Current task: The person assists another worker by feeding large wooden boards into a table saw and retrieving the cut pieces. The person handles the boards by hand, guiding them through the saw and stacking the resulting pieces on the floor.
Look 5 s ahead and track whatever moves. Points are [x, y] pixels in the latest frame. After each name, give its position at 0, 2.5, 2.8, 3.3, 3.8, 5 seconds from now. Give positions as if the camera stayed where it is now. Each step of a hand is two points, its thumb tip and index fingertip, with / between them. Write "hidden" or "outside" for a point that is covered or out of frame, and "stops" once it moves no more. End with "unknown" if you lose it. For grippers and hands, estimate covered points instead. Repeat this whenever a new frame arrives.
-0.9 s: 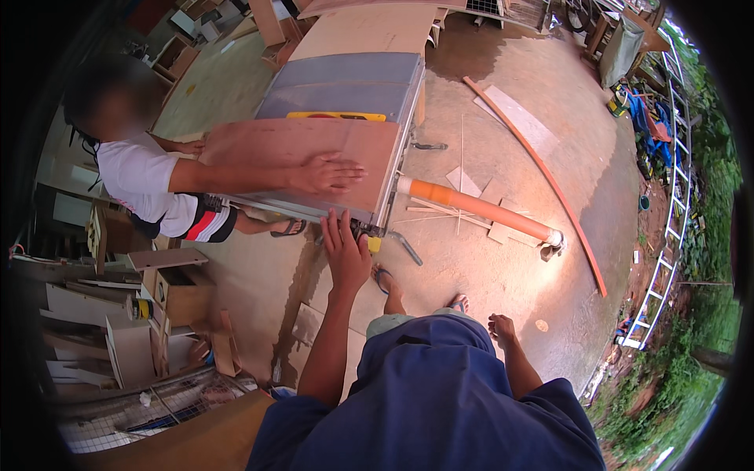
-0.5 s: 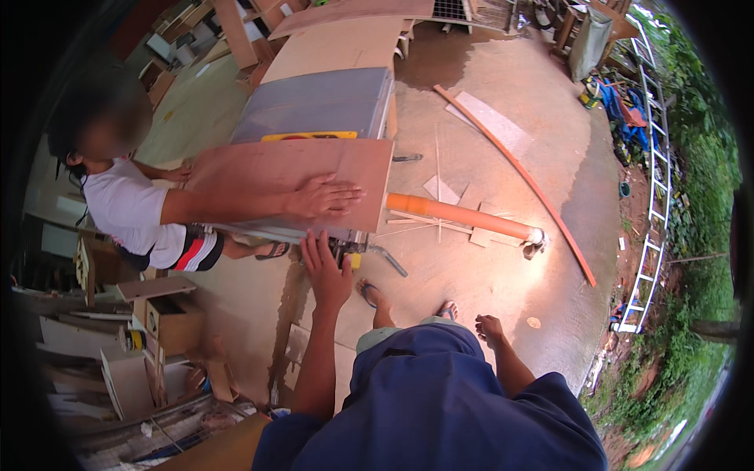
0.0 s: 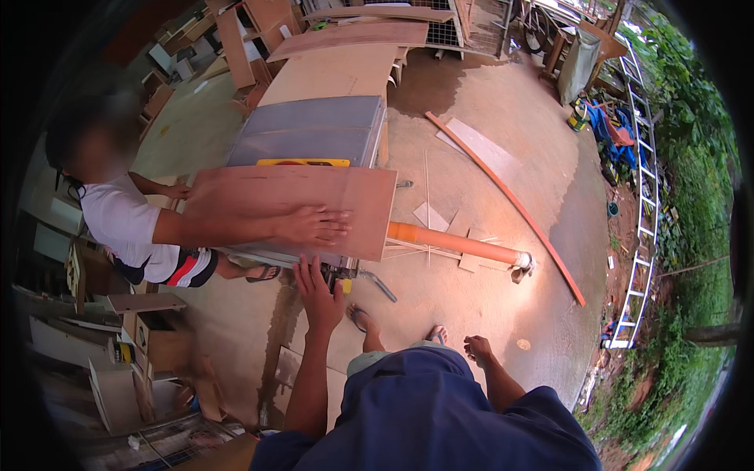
long reddish plywood board: [295, 208] [358, 212] [366, 211] [381, 213] [388, 214] [422, 216]
left hand: [337, 282]/[316, 258] outside [188, 373]/[151, 345] [357, 247]/[341, 233] [364, 254]/[334, 233] [397, 271]/[382, 242]
right hand: [466, 338]/[464, 342] [487, 236]/[491, 238] [497, 235]/[492, 239] [519, 235]/[512, 241] [531, 236]/[527, 248] [563, 242]/[561, 248]

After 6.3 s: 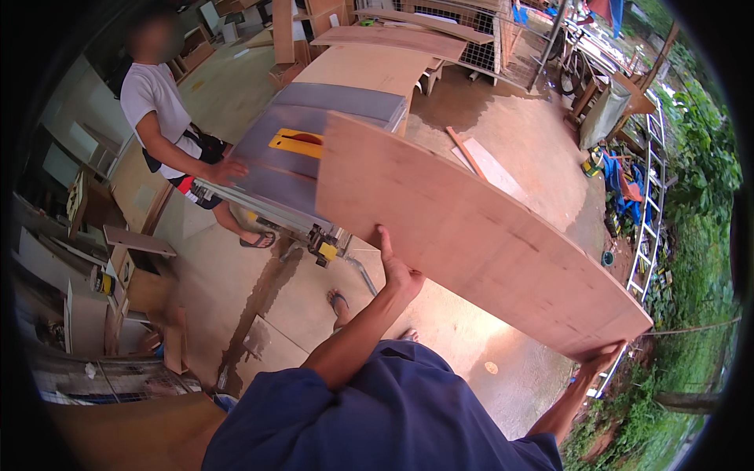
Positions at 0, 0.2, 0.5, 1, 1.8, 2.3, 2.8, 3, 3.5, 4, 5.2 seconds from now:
long reddish plywood board: [477, 241] [450, 244] [387, 257] [302, 359] [302, 385] [276, 393] [306, 391] [300, 389] [297, 385] [296, 383] [304, 371]
left hand: [378, 229]/[408, 222] [345, 234]/[383, 218] [258, 266]/[294, 236] [238, 340]/[262, 317] [266, 362]/[283, 354] [281, 401]/[270, 391] [315, 400]/[316, 396] [305, 396]/[304, 391] [308, 396]/[305, 390] [305, 394]/[291, 380] [311, 383]/[295, 369]
right hand: [626, 344]/[622, 332] [640, 356]/[637, 341] [664, 319]/[683, 292] outside/[682, 382] [236, 453]/[227, 438] [299, 403]/[297, 397] [323, 399]/[322, 395] [317, 397]/[316, 394] [318, 397]/[316, 392] [319, 396]/[316, 390] [318, 387]/[317, 370]

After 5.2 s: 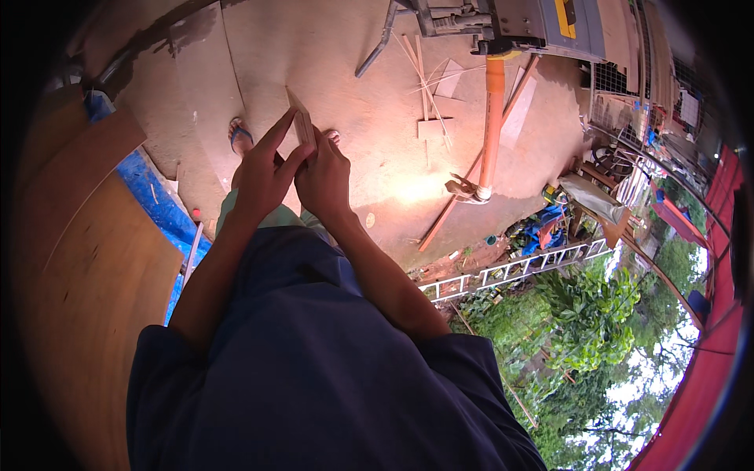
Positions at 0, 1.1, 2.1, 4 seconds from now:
left hand: [307, 150]/[293, 110] [302, 149]/[290, 121] [296, 152]/[278, 123] [293, 145]/[280, 119]
right hand: [299, 157]/[313, 129] [282, 159]/[306, 130] [287, 157]/[304, 131] [289, 162]/[299, 136]

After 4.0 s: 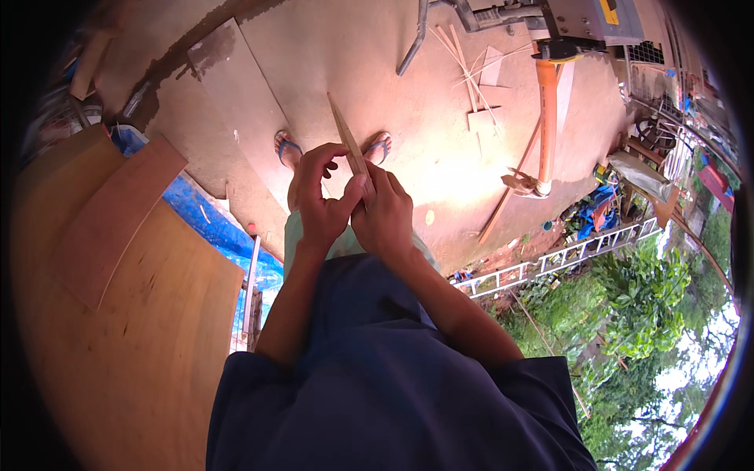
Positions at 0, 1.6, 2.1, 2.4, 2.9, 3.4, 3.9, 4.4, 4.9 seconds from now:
long reddish plywood board: [350, 147] [312, 107] [232, 154] [157, 184] [123, 196] [126, 210] [101, 175] [100, 196] [95, 226]
left hand: [361, 176]/[343, 150] [331, 130]/[312, 137] [222, 188]/[212, 174] [162, 232]/[155, 224] [100, 206]/[100, 192] [114, 211]/[116, 212] [106, 188]/[103, 174] [97, 210]/[94, 209] [89, 248]/[89, 247]
right hand: [357, 191]/[364, 163] [349, 188]/[342, 174] [380, 210]/[377, 208] [358, 220]/[353, 219] [335, 201]/[336, 200] [413, 178]/[412, 176] [343, 110]/[350, 110] [287, 24]/[294, 26] [326, 145]/[325, 148]

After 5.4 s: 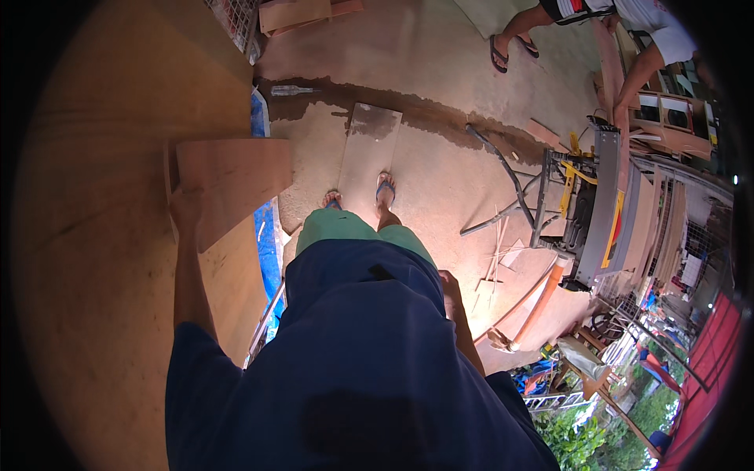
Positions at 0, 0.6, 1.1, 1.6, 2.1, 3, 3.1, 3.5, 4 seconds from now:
left hand: [198, 187]/[188, 182] [177, 198]/[161, 188] [197, 204]/[175, 186] [213, 184]/[199, 177] [206, 179]/[196, 173] [191, 191]/[173, 174] [192, 201]/[172, 186] [208, 189]/[192, 177] [216, 173]/[205, 171]
right hand: [435, 274]/[431, 273] [442, 260]/[439, 259] [440, 271]/[437, 271] [438, 269]/[434, 268] unknown

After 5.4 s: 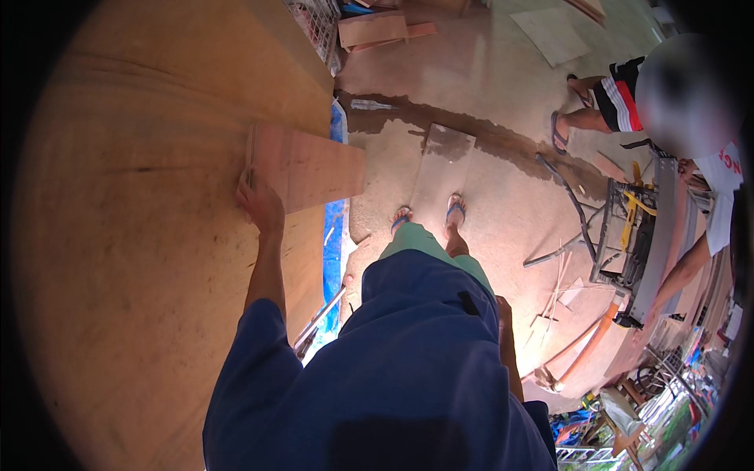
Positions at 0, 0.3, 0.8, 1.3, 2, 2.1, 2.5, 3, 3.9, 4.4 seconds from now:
long reddish plywood board: [666, 277] [666, 277] [666, 277] [666, 277] [666, 277] [666, 277] [666, 277] [666, 277] [631, 409] [637, 407]
left hand: [265, 186]/[253, 168] [279, 182]/[263, 166] [288, 175]/[274, 172] [287, 168]/[273, 164] [272, 166]/[258, 149] [261, 163]/[249, 149] [258, 132]/[261, 116] [288, 107]/[287, 86] [415, 215]/[405, 182] [422, 305]/[421, 294]
right hand: [493, 295]/[490, 294] [489, 299]/[486, 299] [492, 298]/[489, 297] [494, 296]/[490, 294] [491, 296]/[487, 297] [492, 295]/[486, 294] [483, 276]/[480, 276] [472, 286]/[467, 286] [588, 366]/[581, 340] [592, 349]/[593, 346]

